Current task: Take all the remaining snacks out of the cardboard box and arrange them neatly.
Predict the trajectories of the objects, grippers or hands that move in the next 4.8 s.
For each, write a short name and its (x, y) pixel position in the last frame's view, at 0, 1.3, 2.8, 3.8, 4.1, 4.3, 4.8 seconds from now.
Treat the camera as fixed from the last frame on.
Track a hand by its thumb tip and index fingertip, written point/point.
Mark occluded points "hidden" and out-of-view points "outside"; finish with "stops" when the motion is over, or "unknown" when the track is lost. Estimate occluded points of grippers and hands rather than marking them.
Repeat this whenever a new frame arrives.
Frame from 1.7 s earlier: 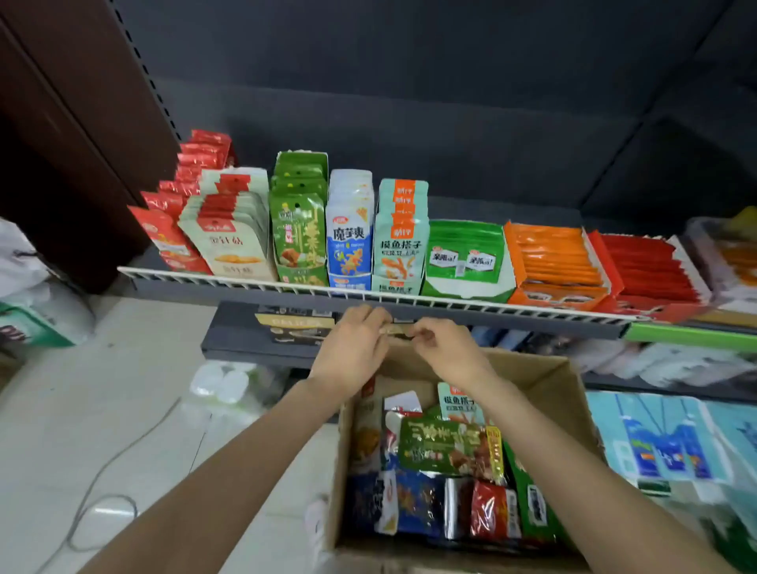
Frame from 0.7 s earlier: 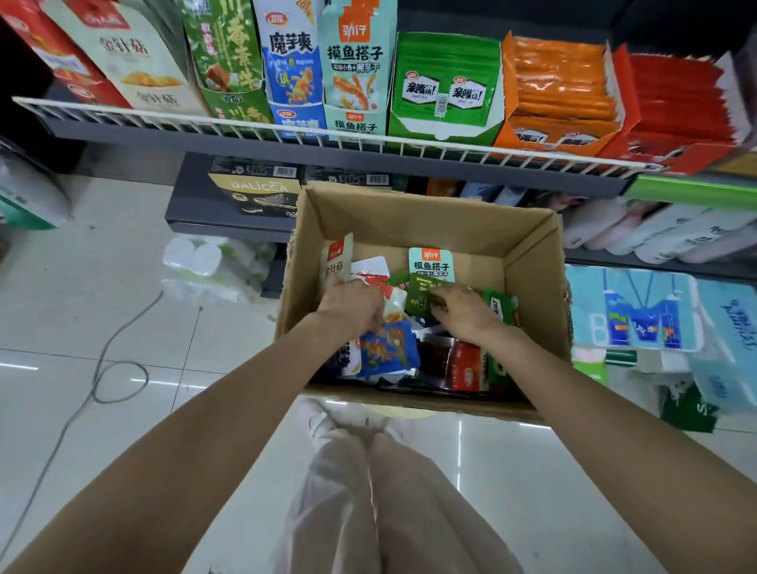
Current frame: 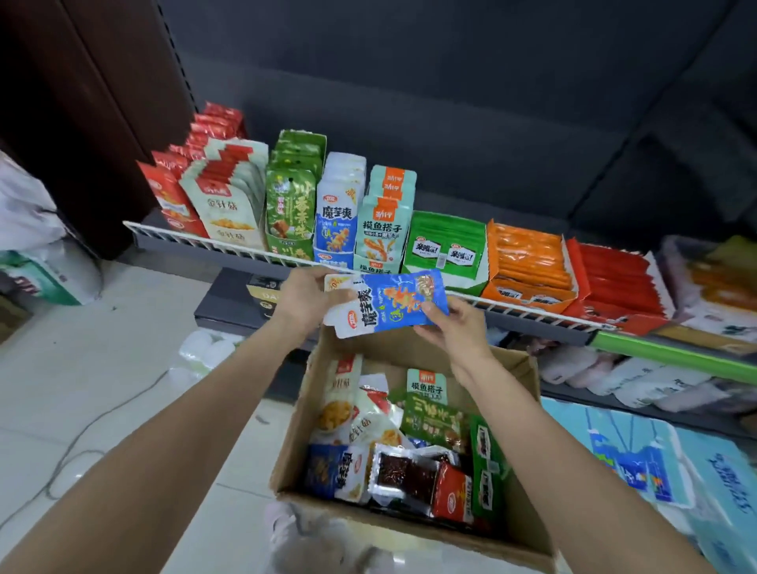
blue and white konjac snack packet: (386, 302) (334, 194) (329, 222) stops
pale enoki mushroom packet: (338, 396) (338, 396) (338, 396) (354, 367) (367, 368) (363, 344) (353, 295)
olive green snack packet with yellow strip: (433, 423) (433, 423) (433, 423) (427, 417) (423, 403) (427, 392) (397, 302)
teal fish snack packet: (426, 388) (426, 388) (426, 388) (426, 388) (413, 367) (419, 350) (430, 256)
left hand: (353, 295)/(345, 284) (332, 152)/(331, 147) (313, 187)/(324, 178) (348, 382)/(346, 368) (352, 355)/(353, 350) (349, 333)/(353, 323) (354, 271)/(353, 236)
right hand: (423, 308)/(423, 306) (347, 206)/(371, 186) (342, 201)/(344, 187) (416, 404)/(436, 397) (416, 377)/(425, 386) (421, 360)/(437, 376) (428, 255)/(423, 257)

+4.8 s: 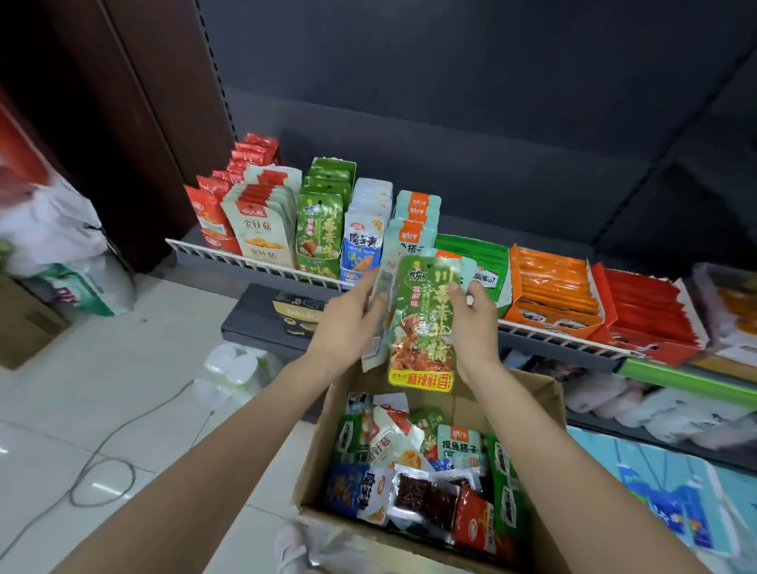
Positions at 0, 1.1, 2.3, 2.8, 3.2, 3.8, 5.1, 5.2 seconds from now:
pale enoki mushroom packet: (381, 314) (274, 198) (307, 196) (300, 202) (239, 174) (223, 167) (244, 173) (238, 171)
olive green snack packet with yellow strip: (423, 322) (303, 196) (343, 192) (338, 200) (331, 198) (315, 225) (316, 233) (316, 233)
teal fish snack packet: (455, 278) (371, 203) (404, 253) stops
left hand: (382, 291)/(382, 258) (295, 186)/(290, 178) (320, 186)/(318, 173) (314, 193)/(313, 181) (246, 159)/(237, 148) (229, 159)/(221, 144) (222, 209)/(259, 191) (229, 213)/(262, 195)
right hand: (454, 277)/(448, 279) (372, 193)/(363, 180) (409, 254)/(412, 245) (360, 210)/(369, 185) (346, 199)/(342, 196) (328, 231)/(330, 238) (267, 185)/(267, 183) (258, 170)/(261, 164)

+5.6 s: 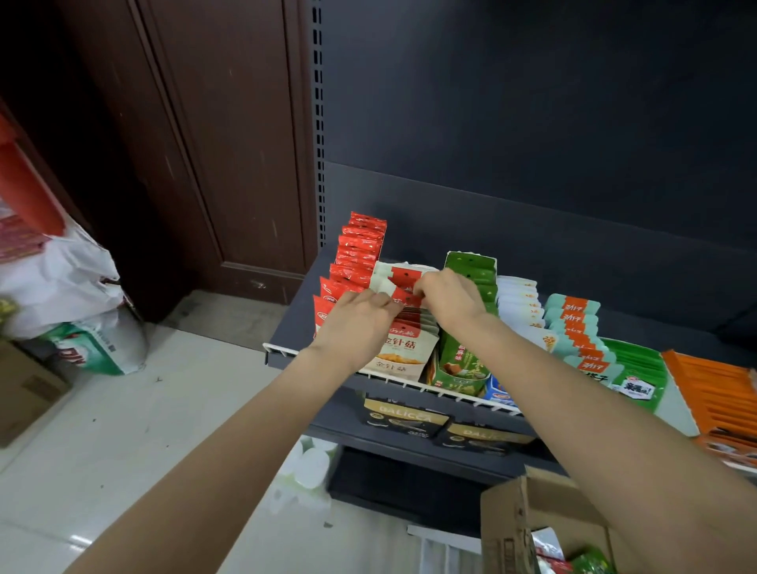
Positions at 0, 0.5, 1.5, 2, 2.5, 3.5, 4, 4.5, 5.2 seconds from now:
pale enoki mushroom packet: (396, 293) (412, 300) hidden hidden hidden hidden hidden hidden hidden
bunch of pale enoki mushroom packets: outside outside outside (689, 566) (717, 538) (557, 361) (503, 310) (458, 203) (419, 239)
left hand: (382, 313)/(405, 290) (476, 367)/(473, 361) outside (679, 569)/(594, 509) (691, 567)/(674, 540) (519, 356)/(507, 323) (462, 270)/(461, 269) (399, 341)/(402, 298) (394, 332)/(396, 289)
right hand: (435, 294)/(420, 295) (506, 364)/(494, 358) outside (728, 562)/(708, 544) outside/(740, 497) (586, 366)/(583, 346) (514, 303)/(513, 289) (461, 219)/(465, 206) (421, 255)/(425, 236)

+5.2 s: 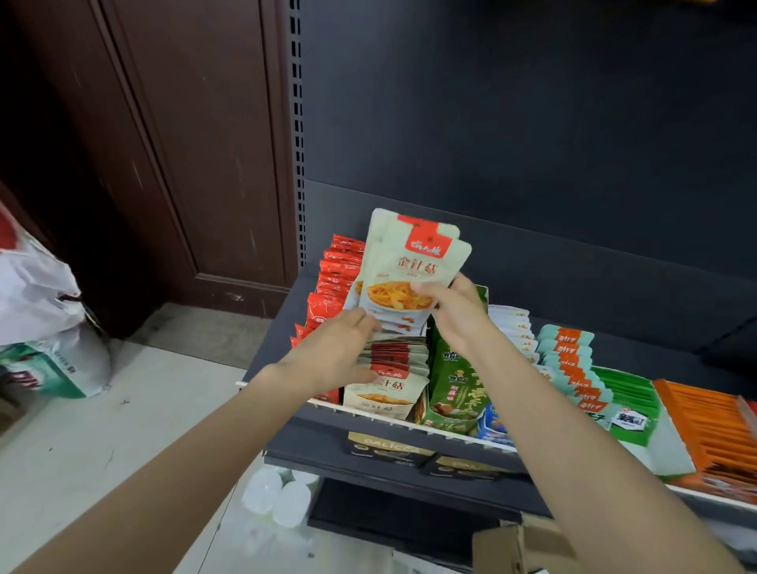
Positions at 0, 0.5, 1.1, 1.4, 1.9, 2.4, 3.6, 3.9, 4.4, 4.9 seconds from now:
bunch of pale enoki mushroom packets: (408, 272) (408, 290) (399, 306) (388, 312) (392, 322) (386, 334) stops
left hand: (381, 374)/(383, 324) (382, 371)/(387, 333) (378, 368)/(384, 327) (379, 367)/(388, 329) (392, 368)/(392, 315) (540, 464)/(545, 452) outside outside outside outside
right hand: (410, 288)/(413, 267) (414, 306)/(421, 282) (412, 300)/(412, 274) (401, 311)/(390, 297) (406, 313)/(393, 307) (567, 451)/(555, 450) outside outside outside/(685, 564) outside

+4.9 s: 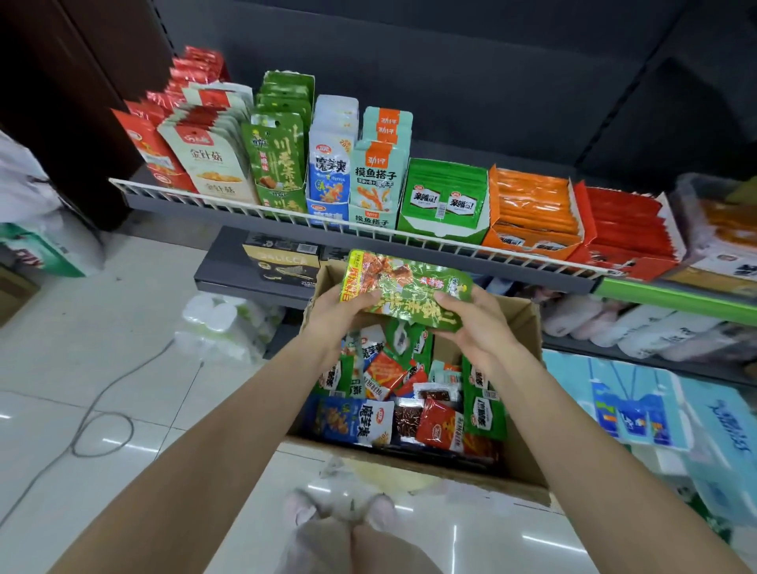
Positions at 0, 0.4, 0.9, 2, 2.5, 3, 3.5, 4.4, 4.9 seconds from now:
olive green snack packet with yellow strip: (406, 290) (403, 261) (384, 255) (342, 158) (307, 69) (271, 129) stops
bright green twin snack packet: (407, 338) (394, 327) (425, 305) (429, 216) (441, 222) stops
bright green twin snack packet: (337, 374) (337, 374) (337, 374) (337, 374) (337, 374) hidden hidden (349, 376) (365, 313)
bright green twin snack packet: hidden hidden hidden (410, 337) (410, 337) (410, 337) (410, 337) (408, 340) (431, 278)
left hand: (385, 290)/(372, 288) (386, 275)/(384, 270) (398, 253)/(375, 239) (346, 148)/(311, 141) (259, 140)/(258, 109) (246, 126)/(250, 124) (245, 128)/(247, 116) (339, 372)/(352, 349) (348, 278)/(343, 277)
right hand: (425, 297)/(439, 284) (415, 286)/(419, 281) (407, 281)/(408, 262) (431, 173)/(430, 155) (325, 59)/(321, 55) (288, 138)/(285, 138) (301, 143)/(295, 131) (408, 345)/(424, 342) (439, 273)/(436, 268)

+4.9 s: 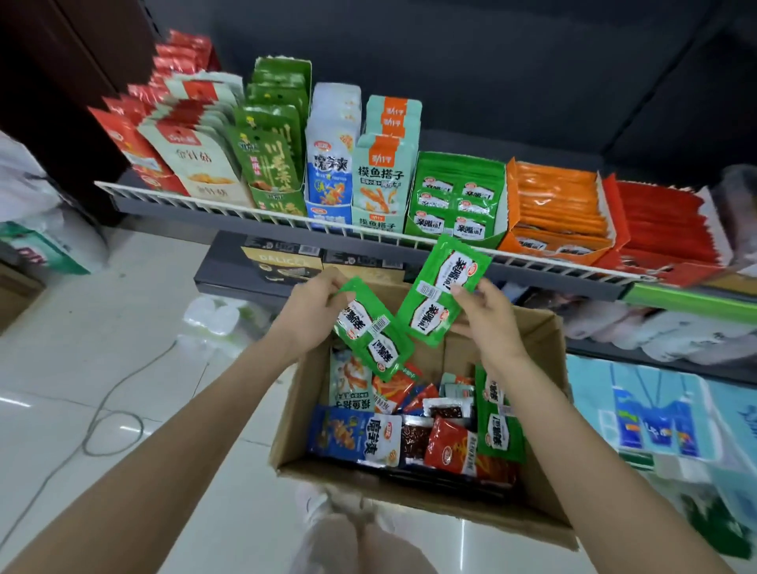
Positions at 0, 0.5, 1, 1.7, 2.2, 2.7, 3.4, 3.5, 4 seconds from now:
bright green twin snack packet: (370, 328) (367, 231) (412, 248) (470, 185) (457, 210) (451, 215) (457, 214) (450, 221) (450, 221)
bright green twin snack packet: (444, 290) (459, 212) (420, 242) (477, 180) (461, 205) (455, 210) (460, 208) (454, 215) (454, 215)
red spicy snack packet: (394, 388) (394, 388) (394, 388) (394, 388) (394, 388) (394, 388) (394, 388) (394, 388) (423, 388)
left hand: (351, 290)/(345, 290) (348, 212)/(351, 198) (426, 177)/(419, 174) (449, 167)/(446, 152) (430, 187)/(439, 187) (422, 202)/(438, 190) (436, 211)/(461, 187) (446, 233)/(463, 215) (434, 396)/(434, 357)
right hand: (452, 284)/(449, 278) (467, 219)/(474, 208) (436, 199)/(417, 211) (498, 177)/(507, 159) (499, 204)/(484, 201) (476, 223)/(473, 207) (486, 209)/(486, 183) (498, 225)/(493, 211) (468, 395)/(476, 366)

